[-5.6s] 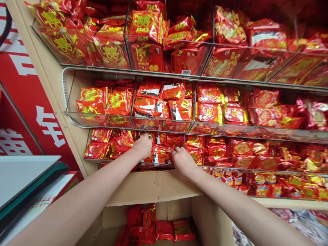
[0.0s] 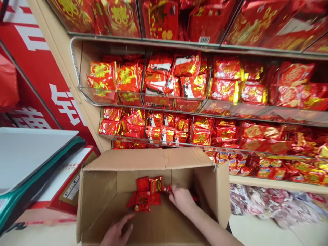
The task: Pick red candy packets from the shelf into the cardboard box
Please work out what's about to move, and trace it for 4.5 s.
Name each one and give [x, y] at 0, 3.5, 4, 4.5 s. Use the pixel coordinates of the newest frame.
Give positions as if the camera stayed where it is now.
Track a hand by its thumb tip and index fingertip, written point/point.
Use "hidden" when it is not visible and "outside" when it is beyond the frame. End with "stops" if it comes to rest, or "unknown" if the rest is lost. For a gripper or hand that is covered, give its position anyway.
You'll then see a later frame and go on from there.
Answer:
red candy packet with gold stripe: [142, 201] [142, 201] [144, 198] [147, 195]
right hand: [173, 193]/[170, 191] [167, 148]/[162, 148] [181, 201]/[177, 188] [168, 203]/[164, 198]

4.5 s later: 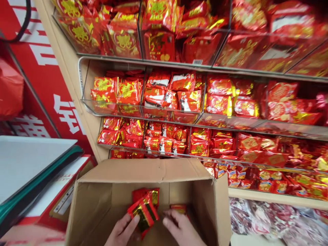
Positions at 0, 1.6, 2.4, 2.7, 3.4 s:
red candy packet with gold stripe: [144, 211] [178, 166] [175, 130] hidden hidden
left hand: [139, 216]/[145, 222] [148, 209]/[150, 191] [162, 141]/[157, 131] [163, 143]/[159, 134] [159, 143]/[163, 132]
right hand: [165, 221]/[161, 215] [186, 169]/[186, 158] [178, 132]/[176, 129] [177, 131]/[177, 132] [176, 133]/[175, 133]

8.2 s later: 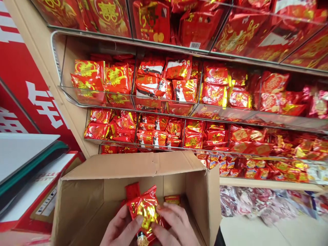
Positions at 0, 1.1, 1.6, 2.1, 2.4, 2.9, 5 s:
red and gold candy packet: [145, 214] [169, 126] hidden hidden hidden hidden hidden
red candy packet with white print: [133, 191] [133, 191] [133, 191] [133, 191] [133, 192] [141, 202] [146, 127]
right hand: [159, 230]/[156, 216] [175, 123]/[175, 124] [170, 111]/[172, 104] [173, 155]/[171, 153] [171, 236]/[163, 234] [168, 235]/[166, 237] [145, 125]/[144, 118]

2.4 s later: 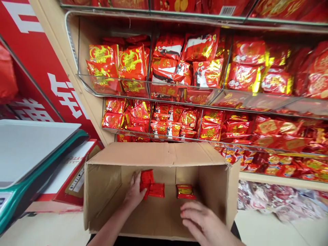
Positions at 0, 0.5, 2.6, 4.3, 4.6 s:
red and gold candy packet: [185, 191] [185, 191] [185, 191] hidden [176, 191]
red candy packet with white print: [147, 178] [155, 187] [157, 116] [160, 113] [160, 113]
left hand: [142, 186]/[140, 172] [143, 192]/[149, 189] unknown
right hand: [188, 222]/[180, 219] [182, 220]/[180, 221] [158, 114]/[157, 107] [176, 193]/[176, 182] [177, 196]/[175, 184]

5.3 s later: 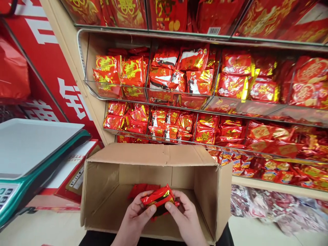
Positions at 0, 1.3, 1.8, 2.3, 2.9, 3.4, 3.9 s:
red and gold candy packet: [160, 199] hidden [164, 207] [187, 164] [185, 121] [183, 120] hidden

